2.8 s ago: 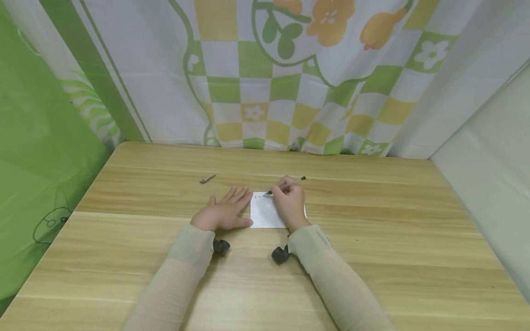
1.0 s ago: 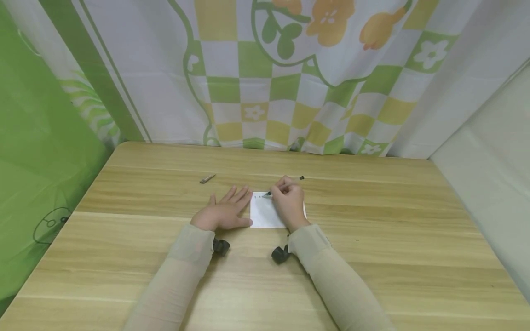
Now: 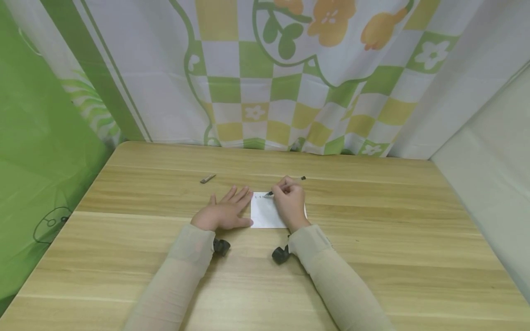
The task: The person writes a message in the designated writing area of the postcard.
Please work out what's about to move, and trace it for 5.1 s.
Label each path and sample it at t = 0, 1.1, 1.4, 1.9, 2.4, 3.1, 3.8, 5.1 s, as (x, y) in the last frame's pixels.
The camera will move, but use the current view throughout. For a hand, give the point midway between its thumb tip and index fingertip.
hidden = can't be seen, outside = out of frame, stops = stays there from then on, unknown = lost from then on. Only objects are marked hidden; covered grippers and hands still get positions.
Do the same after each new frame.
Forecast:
clear pen with black grip: (285, 187) (284, 187) (284, 187) (285, 187) (285, 187) (284, 187) (285, 187) (297, 184)
right hand: (278, 190) (277, 191) (278, 191) (278, 190) (278, 190) (277, 190) (279, 190) (289, 183)

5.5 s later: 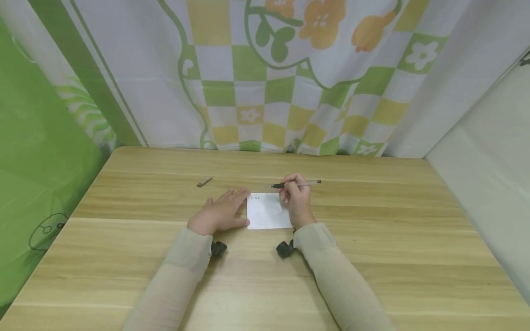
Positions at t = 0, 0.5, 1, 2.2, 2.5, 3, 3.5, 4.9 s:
pen cap with black clip: (205, 182) (205, 181) (206, 181) (208, 181) (208, 185) (209, 188) (209, 189) (245, 188)
left hand: (253, 205) (236, 181) (209, 176) (210, 183) (210, 187) (210, 187) (212, 187) (245, 188)

